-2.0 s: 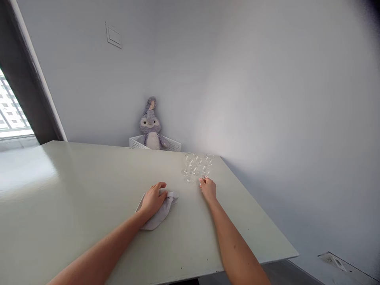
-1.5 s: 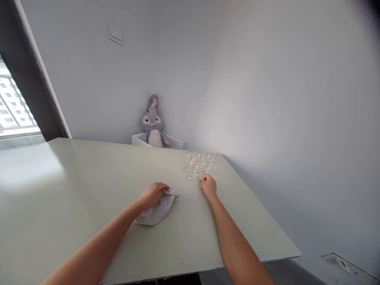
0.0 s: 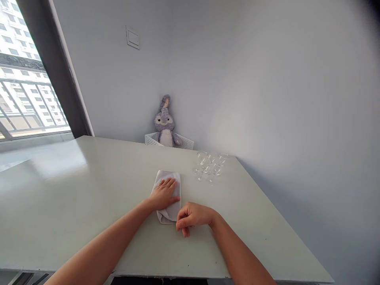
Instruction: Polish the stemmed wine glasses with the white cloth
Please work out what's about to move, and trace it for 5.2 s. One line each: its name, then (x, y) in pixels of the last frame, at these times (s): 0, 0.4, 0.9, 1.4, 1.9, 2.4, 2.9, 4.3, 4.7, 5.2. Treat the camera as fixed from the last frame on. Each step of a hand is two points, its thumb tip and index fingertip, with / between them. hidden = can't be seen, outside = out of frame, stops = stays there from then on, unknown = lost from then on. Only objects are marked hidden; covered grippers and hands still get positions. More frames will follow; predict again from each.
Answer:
white cloth: (168, 196) (175, 185) (139, 165) (80, 181) (156, 208) (176, 217) (176, 233) (167, 229) stops
stemmed wine glass: (199, 169) (199, 169) (199, 169) (199, 169) (199, 169) (199, 169) (199, 169) (143, 161) (115, 155) (112, 157)
stemmed wine glass: (202, 161) (202, 161) (202, 161) (202, 161) (202, 161) (202, 161) (202, 161) (185, 163) (150, 162) (133, 160)
left hand: (178, 197)/(178, 182) (185, 188)/(184, 175) (148, 164)/(145, 158) (96, 175)/(88, 169) (166, 212)/(168, 193) (183, 201)/(187, 194) (173, 211)/(170, 201) (144, 168)/(146, 167) (119, 161)/(120, 160) (110, 168)/(111, 162)
right hand: (177, 227)/(180, 232) (174, 233)/(178, 238) (177, 229)/(178, 234) (173, 227)/(176, 233) (194, 185)/(192, 189) (197, 207)/(192, 204) (197, 220)/(194, 230) (179, 166)/(180, 166) (145, 168)/(146, 168) (130, 170)/(133, 165)

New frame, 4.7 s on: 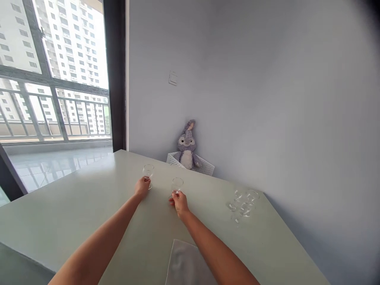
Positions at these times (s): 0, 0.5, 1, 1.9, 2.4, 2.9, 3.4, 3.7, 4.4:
stemmed wine glass: (240, 211) (240, 211) (245, 215) (196, 198) (191, 197) (144, 188) stops
stemmed wine glass: (177, 187) (162, 181) stops
stemmed wine glass: (236, 199) (236, 199) (236, 199) (236, 200) (215, 198) (166, 192) (157, 188) stops
stemmed wine glass: (250, 201) (250, 201) (250, 201) (250, 201) (250, 201) (250, 201) (250, 201) (250, 201) (179, 197)
left hand: (150, 181)/(150, 179) (143, 186)/(143, 180) (165, 200)/(168, 196) (185, 209)/(184, 196) (192, 207)/(192, 204) (146, 193)/(146, 190) (140, 194)/(137, 188) (134, 191)/(128, 185) (132, 191)/(129, 187)
right hand: (172, 193)/(172, 192) (160, 192)/(162, 187) (245, 227)/(247, 222) (232, 210)/(235, 202) (211, 200)/(212, 196) (162, 198)/(162, 195) (178, 203)/(179, 197) (238, 211)/(240, 211) (171, 203)/(171, 202)

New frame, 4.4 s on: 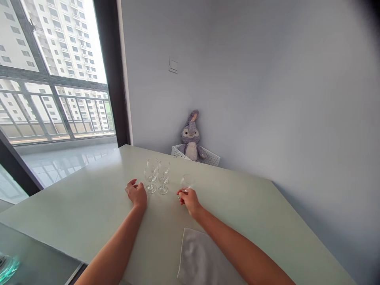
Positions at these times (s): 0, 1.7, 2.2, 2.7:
white cloth: (202, 260) (246, 188) (281, 221) (204, 249)
stemmed wine glass: (186, 188) (153, 187) stops
right hand: (179, 194)/(178, 192) (247, 188)/(248, 183) (284, 223)/(285, 216) (207, 268)/(202, 238)

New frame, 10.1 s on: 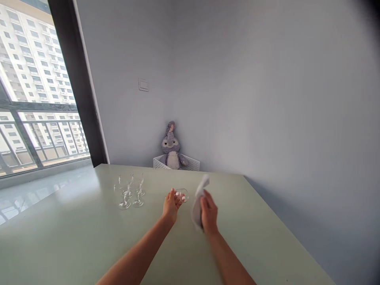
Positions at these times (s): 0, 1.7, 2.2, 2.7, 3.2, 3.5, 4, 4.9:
white cloth: (199, 203) (219, 257) (217, 264) (215, 271) (228, 264) (200, 231) (197, 200) (187, 206)
stemmed wine glass: (180, 196) (213, 239) outside (206, 252) (200, 255) (190, 238) (191, 210) (181, 198)
left hand: (174, 189)/(177, 193) (204, 248)/(205, 231) outside (196, 252)/(198, 240) (193, 252)/(194, 260) (187, 234)/(184, 239) (186, 212)/(187, 208) (186, 197)/(181, 192)
right hand: (202, 198)/(200, 191) (223, 241)/(218, 252) unknown

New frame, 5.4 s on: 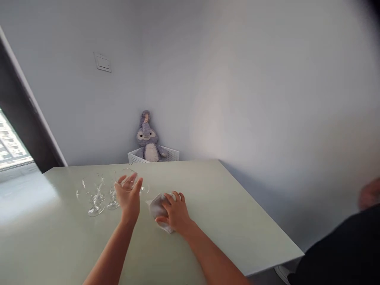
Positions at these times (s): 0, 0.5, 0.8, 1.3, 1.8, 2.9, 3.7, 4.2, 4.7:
white cloth: (160, 211) (164, 219) (164, 219) (164, 219) (155, 218) (175, 190) (164, 211) (176, 227) (176, 237)
stemmed wine glass: (111, 197) (111, 197) (111, 197) (111, 197) (112, 199) (156, 202) (157, 198) (169, 212) (171, 221)
stemmed wine glass: (131, 182) (175, 188) (200, 175) (210, 176) stops
left hand: (142, 179)/(129, 177) (173, 198)/(166, 180) (143, 198)/(139, 191) (124, 203)/(120, 202) (120, 199)/(107, 199) (161, 204)/(157, 199) (159, 206)/(163, 194) (167, 215)/(163, 217) (166, 225)/(161, 231)
right hand: (161, 213)/(163, 202) (172, 192)/(172, 197) (195, 182)/(195, 185) (206, 181)/(209, 180) (157, 220)/(153, 214) (177, 193)/(174, 187) (162, 209)/(161, 212) (174, 223)/(178, 225) (178, 242)/(180, 239)

